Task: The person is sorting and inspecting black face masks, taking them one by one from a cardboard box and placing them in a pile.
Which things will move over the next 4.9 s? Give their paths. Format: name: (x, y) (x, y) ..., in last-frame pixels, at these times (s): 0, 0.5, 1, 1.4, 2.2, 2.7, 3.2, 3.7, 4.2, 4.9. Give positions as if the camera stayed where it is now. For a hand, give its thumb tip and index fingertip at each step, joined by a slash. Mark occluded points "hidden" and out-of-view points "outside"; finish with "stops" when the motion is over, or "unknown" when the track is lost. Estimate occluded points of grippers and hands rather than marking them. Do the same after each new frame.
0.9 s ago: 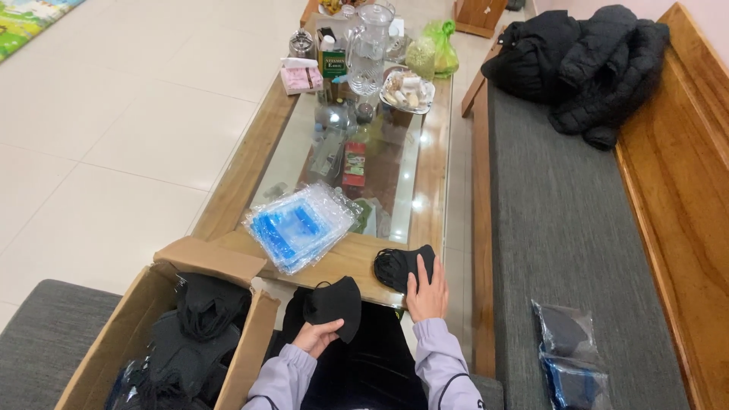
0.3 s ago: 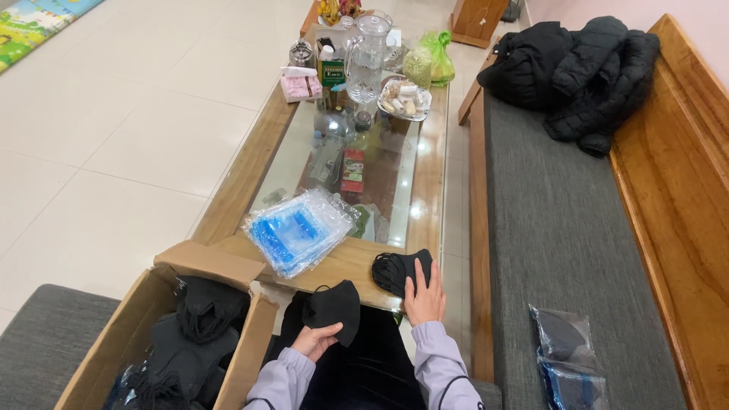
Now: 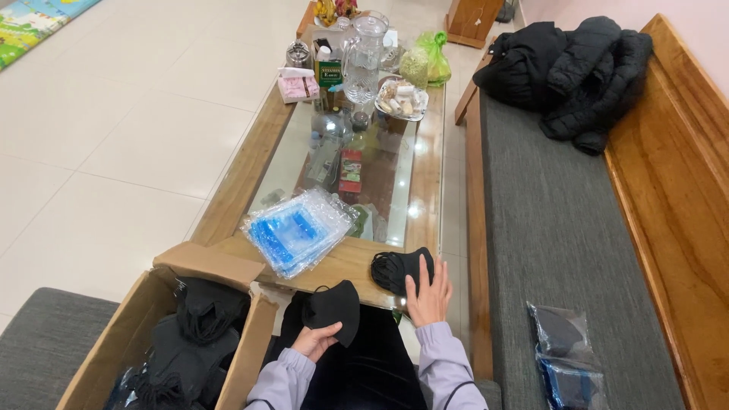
black face mask: hidden hidden hidden hidden (369, 297) (408, 271) stops
right hand: (410, 277)/(422, 255) (348, 311)/(357, 283) (353, 296)/(349, 284) (346, 301)/(343, 295) (374, 299)/(370, 293) (423, 290)/(429, 283) (410, 277)/(420, 257) (407, 280)/(417, 259) (408, 280)/(417, 259) (351, 304)/(356, 282)

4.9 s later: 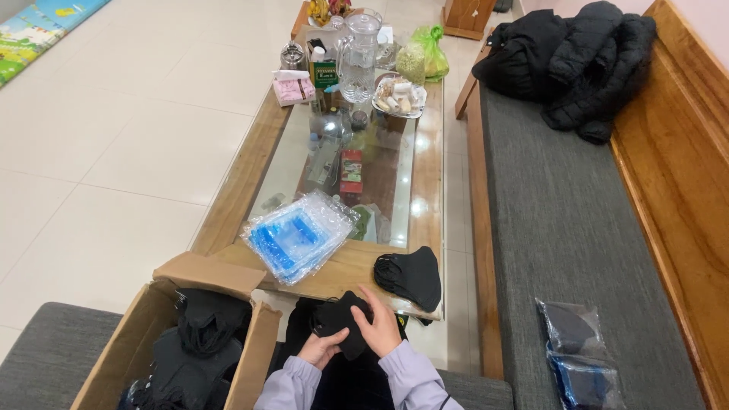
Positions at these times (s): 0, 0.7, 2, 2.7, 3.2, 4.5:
bunch of black face masks: (341, 320) (337, 321) (337, 317) (338, 316) (342, 318) (351, 339)
black face mask: hidden hidden (399, 266) (411, 274) stops
left hand: (349, 330)/(349, 314) (348, 328)/(349, 313) (342, 330)/(338, 310) (343, 330)/(341, 311) (348, 331)/(345, 312) (361, 345)/(358, 325)
right hand: (354, 307)/(358, 285) (351, 310)/(349, 304) (415, 281)/(421, 275) (429, 285)/(439, 273) (429, 285)/(433, 273) (370, 317)/(366, 308)

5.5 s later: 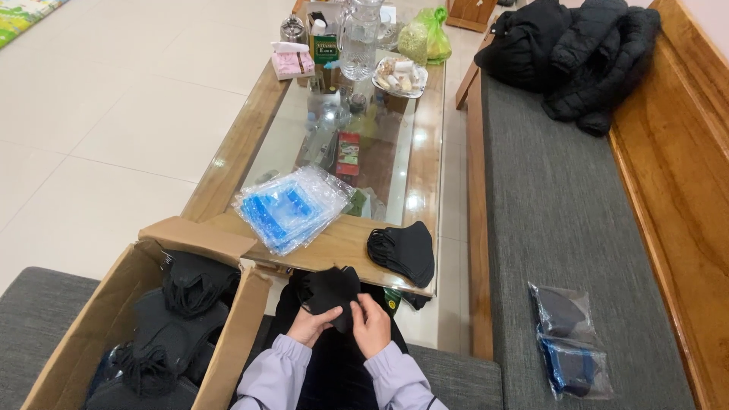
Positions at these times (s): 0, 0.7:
black face mask: (345, 295) (406, 248)
right hand: (354, 303)/(355, 301) (422, 265)/(428, 257)

